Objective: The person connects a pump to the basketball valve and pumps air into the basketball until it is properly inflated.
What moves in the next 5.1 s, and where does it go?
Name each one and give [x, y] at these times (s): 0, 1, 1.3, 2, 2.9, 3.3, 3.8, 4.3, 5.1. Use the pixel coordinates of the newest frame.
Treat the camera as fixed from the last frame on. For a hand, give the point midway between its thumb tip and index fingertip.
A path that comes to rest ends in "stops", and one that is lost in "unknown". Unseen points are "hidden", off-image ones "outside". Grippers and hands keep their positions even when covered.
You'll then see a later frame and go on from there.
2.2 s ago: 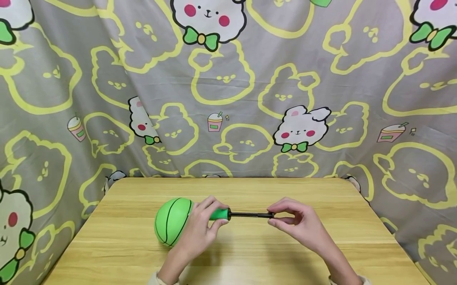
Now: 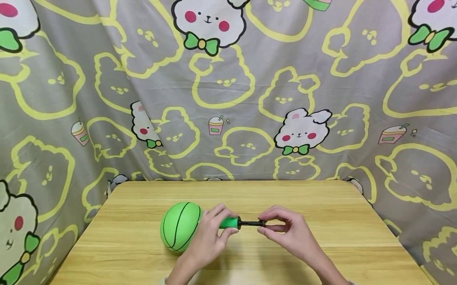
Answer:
right hand: [260, 228] [275, 220] [271, 221] [251, 230] [270, 225] [276, 223] [275, 222] [268, 222] [251, 232]

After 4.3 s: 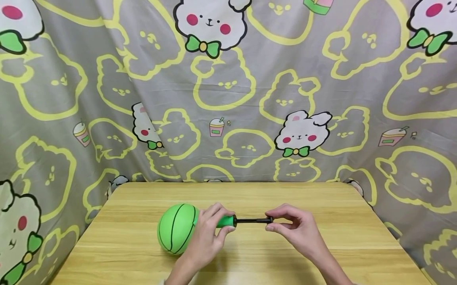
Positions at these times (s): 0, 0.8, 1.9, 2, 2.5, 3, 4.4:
green hand pump with black plunger: [225, 221] [234, 229] [222, 219] [223, 219] [225, 222] [232, 227] [222, 220]
left hand: [237, 225] [246, 234] [233, 224] [233, 224] [238, 225] [244, 232] [233, 224]
right hand: [268, 223] [251, 233] [277, 225] [278, 225] [272, 224] [255, 231] [277, 226]

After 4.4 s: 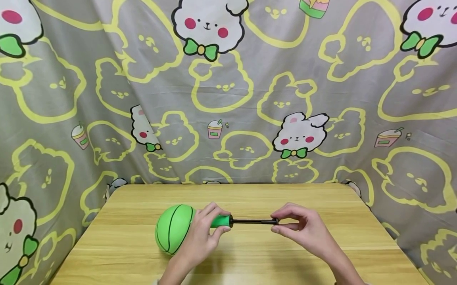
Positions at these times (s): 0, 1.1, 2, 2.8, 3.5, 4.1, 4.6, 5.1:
green hand pump with black plunger: [221, 221] [226, 226] [227, 226] [221, 221] [228, 227] [232, 231] [225, 225] [221, 221]
left hand: [231, 225] [238, 231] [238, 231] [232, 225] [240, 232] [245, 236] [236, 229] [231, 225]
right hand: [275, 226] [258, 229] [259, 230] [275, 226] [258, 231] [250, 236] [264, 230] [275, 226]

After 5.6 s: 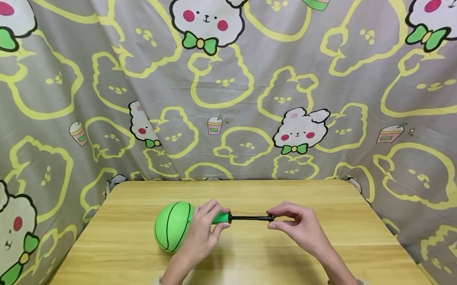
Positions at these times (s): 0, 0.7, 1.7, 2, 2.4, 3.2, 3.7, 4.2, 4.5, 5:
green hand pump with black plunger: [220, 218] [229, 223] [225, 219] [220, 215] [222, 217] [229, 223] [233, 225] [223, 217] stops
left hand: [231, 221] [240, 227] [236, 224] [231, 220] [233, 220] [242, 228] [244, 230] [233, 222] stops
right hand: [269, 221] [252, 226] [265, 225] [274, 222] [273, 221] [254, 228] [253, 231] [270, 222] [274, 221] [270, 221]

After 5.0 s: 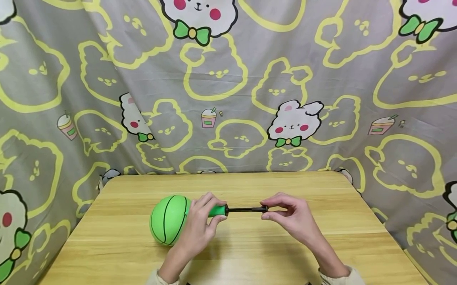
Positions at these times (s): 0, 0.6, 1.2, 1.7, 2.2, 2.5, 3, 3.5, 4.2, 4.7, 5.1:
small green basketball: [171, 220] [176, 222] [176, 220] [172, 219] [171, 219] [172, 220] [176, 222] [178, 222] [189, 216] stops
green hand pump with black plunger: [216, 211] [226, 218] [224, 216] [216, 211] [216, 211] [217, 211] [225, 217] [228, 220] [234, 214] stops
left hand: [228, 214] [238, 223] [235, 220] [227, 215] [227, 215] [229, 215] [237, 221] [240, 224] [209, 210] [203, 211] [203, 211]
right hand: [264, 213] [246, 222] [255, 221] [268, 217] [267, 214] [262, 214] [250, 220] [245, 223] [255, 215] [249, 215] [241, 219]

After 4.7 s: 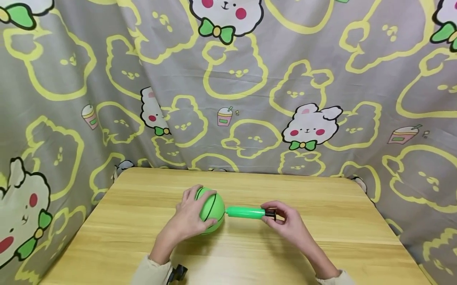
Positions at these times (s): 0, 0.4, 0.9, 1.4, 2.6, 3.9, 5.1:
right hand: [263, 215] [253, 219] [235, 217] [228, 217] [230, 217] stops

